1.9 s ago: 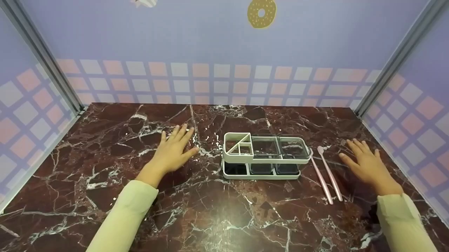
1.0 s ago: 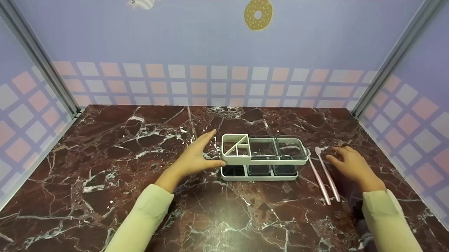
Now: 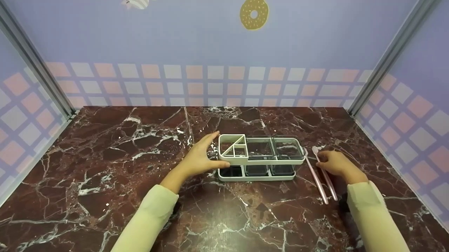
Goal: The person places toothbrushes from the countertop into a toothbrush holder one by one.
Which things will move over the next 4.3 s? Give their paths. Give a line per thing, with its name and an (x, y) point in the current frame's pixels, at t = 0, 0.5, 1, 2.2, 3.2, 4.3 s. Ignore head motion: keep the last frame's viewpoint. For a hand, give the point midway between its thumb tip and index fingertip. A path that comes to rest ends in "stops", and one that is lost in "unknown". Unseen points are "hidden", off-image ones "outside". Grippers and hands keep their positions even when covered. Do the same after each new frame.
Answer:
pink toothbrush: (326, 174) (329, 172) (329, 168) (271, 113) (241, 129) (239, 146)
right hand: (314, 157) (317, 158) (317, 150) (268, 97) (239, 118) (236, 136)

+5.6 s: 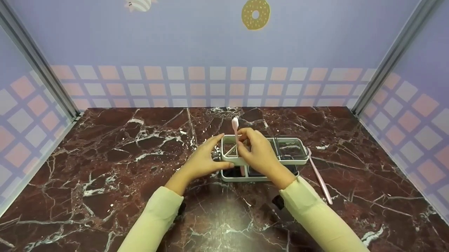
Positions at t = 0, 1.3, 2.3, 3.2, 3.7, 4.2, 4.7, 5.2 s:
right hand: (236, 136) (306, 120) (311, 146) (307, 156) stops

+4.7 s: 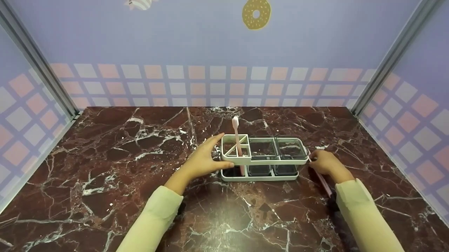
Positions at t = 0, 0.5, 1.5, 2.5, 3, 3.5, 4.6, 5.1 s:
pink toothbrush: (320, 175) (321, 174) (326, 168) (326, 145) (317, 136) (299, 124) (263, 115) (262, 115)
right hand: (309, 159) (308, 157) (316, 148) (319, 123) (310, 114) (292, 102) (263, 96) (264, 100)

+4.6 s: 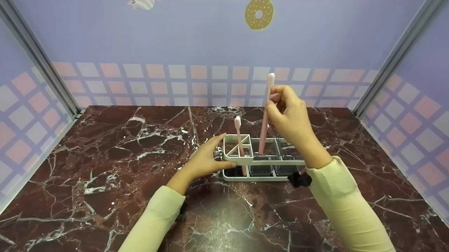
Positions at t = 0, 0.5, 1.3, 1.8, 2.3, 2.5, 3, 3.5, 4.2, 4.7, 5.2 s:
pink toothbrush: (267, 115) (266, 115) (254, 127) (249, 141) (247, 147) (247, 147) (247, 149) (247, 150) (249, 150) stops
right hand: (265, 97) (267, 101) (257, 116) (252, 129) (249, 136) (248, 138) (248, 140) (248, 141) (251, 142) stops

